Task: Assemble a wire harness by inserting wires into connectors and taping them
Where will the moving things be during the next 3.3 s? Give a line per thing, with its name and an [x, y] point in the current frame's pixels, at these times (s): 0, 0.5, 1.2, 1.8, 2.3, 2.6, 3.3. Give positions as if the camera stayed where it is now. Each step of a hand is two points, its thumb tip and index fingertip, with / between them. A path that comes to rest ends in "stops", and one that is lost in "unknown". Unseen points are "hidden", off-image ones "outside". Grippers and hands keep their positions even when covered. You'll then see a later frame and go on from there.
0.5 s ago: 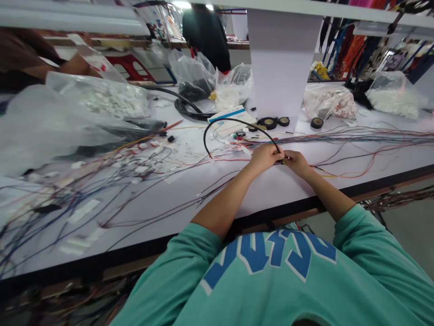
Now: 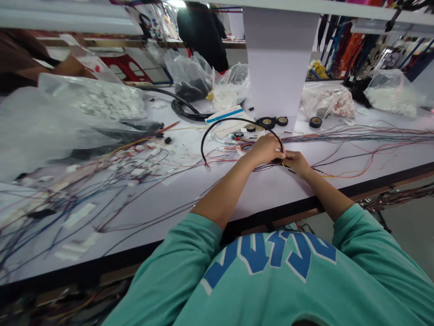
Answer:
black-taped wire harness with white connector: [281, 148] [277, 150] [272, 155] [273, 158] [272, 157] [273, 159] [275, 161]
left hand: [282, 156]/[283, 157] [280, 157]/[281, 160] [275, 161]/[276, 165] [277, 162]/[280, 164] [276, 160]/[277, 165] [277, 165]/[279, 165] [284, 167]/[281, 170]

